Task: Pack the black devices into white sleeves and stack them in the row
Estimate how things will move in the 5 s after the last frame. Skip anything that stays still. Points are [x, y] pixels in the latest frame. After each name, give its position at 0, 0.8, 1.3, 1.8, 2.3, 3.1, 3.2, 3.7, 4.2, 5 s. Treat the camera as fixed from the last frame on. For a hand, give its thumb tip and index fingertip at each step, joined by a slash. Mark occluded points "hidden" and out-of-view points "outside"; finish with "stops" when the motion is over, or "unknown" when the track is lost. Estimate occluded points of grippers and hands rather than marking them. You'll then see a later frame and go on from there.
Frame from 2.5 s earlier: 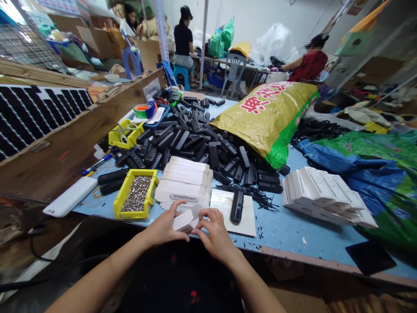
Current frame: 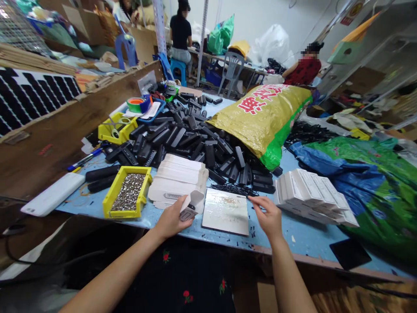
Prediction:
black oblong device: hidden hidden hidden hidden [247, 173] [218, 206] [218, 206] [216, 207] [233, 210] [236, 211]
white cardboard sleeve: [190, 209] [185, 210] [215, 211] [349, 207] [352, 209] stops
white cardboard sleeve: hidden hidden hidden hidden hidden hidden hidden [175, 195] [177, 194] [178, 232]
left hand: [190, 218]/[189, 196] [192, 218]/[185, 188] [183, 208]/[178, 190] [139, 189]/[140, 186] [135, 189]/[134, 191] [198, 212]/[200, 210] [199, 213]/[199, 210] [199, 215]/[196, 208] [174, 206]/[179, 201] [189, 231]/[192, 206]
right hand: [254, 202]/[248, 197] [190, 206]/[185, 199] [211, 224]/[222, 197] [349, 195]/[349, 196] [243, 177]/[250, 174] [236, 196]/[233, 195] [236, 196]/[233, 196] [235, 196]/[232, 198] [239, 196]/[246, 194] [203, 210]/[196, 199]

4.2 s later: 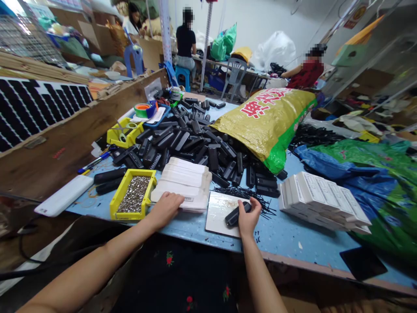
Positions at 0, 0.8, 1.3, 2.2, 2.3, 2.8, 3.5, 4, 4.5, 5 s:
black oblong device: [237, 214] [239, 215] [239, 215] [218, 219] [227, 222] hidden hidden hidden hidden hidden
white cardboard sleeve: [181, 197] [182, 235] [185, 227] [194, 215] [202, 215] [197, 211] [197, 216] [197, 217] [197, 213] [187, 209]
thin black stick: hidden hidden hidden hidden hidden [260, 212] [211, 204] [203, 208] [212, 199] [221, 187]
left hand: [178, 209]/[183, 204] [193, 234]/[196, 209] [200, 229]/[195, 191] [187, 208]/[192, 206] [197, 222]/[194, 207] [196, 222]/[196, 198] [197, 224]/[201, 203] [196, 224]/[201, 202] [197, 225]/[197, 205] [191, 218]/[186, 193]
right hand: [243, 200]/[250, 199] [207, 213]/[200, 202] [200, 213]/[196, 204] [208, 227]/[223, 210] [209, 231]/[220, 207] [259, 212]/[259, 216] [214, 203]/[212, 200] [209, 206]/[211, 209] [204, 207]/[202, 200] [223, 190]/[220, 187]

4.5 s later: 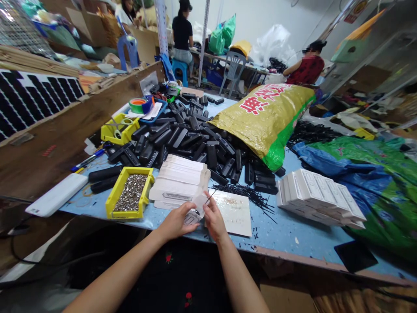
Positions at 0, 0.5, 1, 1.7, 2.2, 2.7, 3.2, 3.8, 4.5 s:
black oblong device: hidden hidden hidden hidden hidden hidden hidden [225, 181] [223, 212]
white cardboard sleeve: [195, 211] [186, 208] [189, 210] [189, 214] [194, 214] [388, 197] [363, 198] [359, 207] [359, 207]
thin black stick: [210, 197] [219, 185] hidden hidden hidden hidden hidden hidden hidden
left hand: [195, 223]/[195, 203] [189, 216]/[184, 191] [192, 220]/[190, 194] [192, 221]/[193, 200] [194, 217]/[186, 188] unknown
right hand: [202, 205]/[200, 198] [221, 187]/[218, 185] [216, 189]/[211, 186] [203, 213]/[196, 204] [193, 212]/[188, 201] [345, 203]/[371, 200] [375, 196]/[386, 196] [235, 188]/[235, 181] [242, 202]/[237, 202]

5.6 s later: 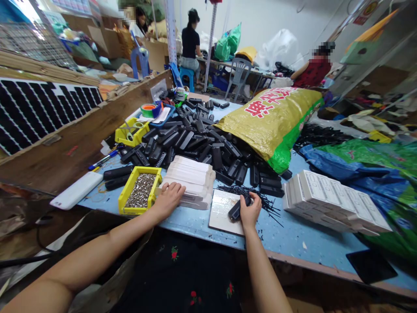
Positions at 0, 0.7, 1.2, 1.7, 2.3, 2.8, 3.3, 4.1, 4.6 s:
black oblong device: [238, 208] [234, 211] [238, 208] [238, 208] [238, 208] [227, 212] [236, 214] hidden hidden
white cardboard sleeve: [187, 195] [180, 213] [191, 217] [190, 227] [188, 229] [194, 207] [209, 217] [206, 211] [202, 208]
left hand: [178, 199]/[184, 193] [190, 210]/[194, 211] [189, 238]/[195, 197] [204, 232]/[197, 192] [202, 229]/[200, 195] [187, 200]/[193, 201] [206, 228]/[208, 200] [205, 223]/[205, 197] [206, 219]/[202, 192]
right hand: [243, 196]/[249, 194] [231, 202]/[235, 193] [202, 224]/[205, 225] [207, 219]/[200, 208] [212, 220]/[206, 204] [232, 215]/[241, 205] [235, 213]/[249, 204] [244, 207]/[242, 202] [206, 207]/[202, 199]

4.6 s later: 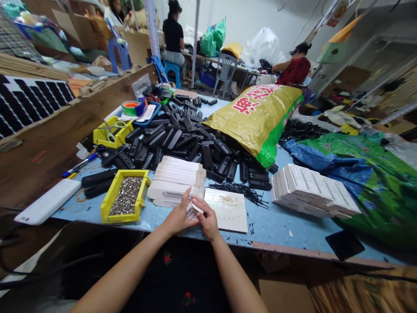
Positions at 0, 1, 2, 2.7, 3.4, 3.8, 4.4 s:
black oblong device: hidden hidden [223, 206] [231, 211] [227, 207] stops
white cardboard sleeve: [194, 210] [332, 187] stops
white cardboard sleeve: hidden [175, 195] [175, 195] [178, 195] [171, 222] [165, 226] [183, 223]
left hand: [198, 220]/[193, 192] [131, 197]/[132, 200] [202, 213]/[196, 208] [174, 206]/[180, 195] [182, 230]/[187, 222] [177, 224]/[185, 221] [186, 237]/[187, 209]
right hand: [198, 208]/[193, 200] [282, 181]/[277, 173] [234, 195]/[233, 197] [227, 203]/[228, 202] [183, 225]/[182, 209] [181, 223]/[180, 207] [191, 216]/[185, 203]

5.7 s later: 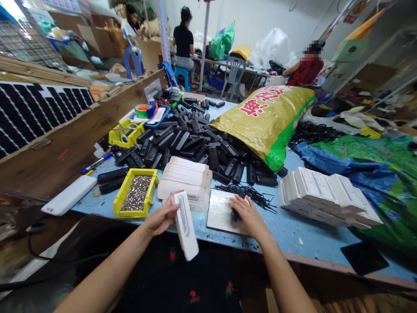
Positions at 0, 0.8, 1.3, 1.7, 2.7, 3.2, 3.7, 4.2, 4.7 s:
black oblong device: [236, 211] [203, 213] hidden hidden hidden hidden hidden hidden hidden
black oblong device: hidden hidden hidden hidden hidden [251, 171] [232, 203] [224, 206] [226, 207]
white cardboard sleeve: [186, 224] [202, 210] [201, 204] [198, 202] [333, 179] [311, 183] stops
thin black stick: hidden [256, 192] [221, 193] [211, 194] hidden hidden hidden hidden hidden
left hand: [181, 204]/[182, 191] [205, 221]/[201, 198] [203, 215]/[200, 192] [202, 214]/[200, 197] [148, 186]/[145, 181] [143, 193]/[143, 196] [141, 190]/[141, 194] [200, 209]/[200, 204] [201, 210]/[199, 209]
right hand: [236, 214]/[229, 206] [255, 194]/[250, 190] [230, 194]/[231, 184] [210, 197]/[207, 189] [329, 189]/[341, 181] [247, 176]/[252, 169] [234, 209]/[235, 200] [230, 202]/[231, 195] [232, 199]/[232, 196]

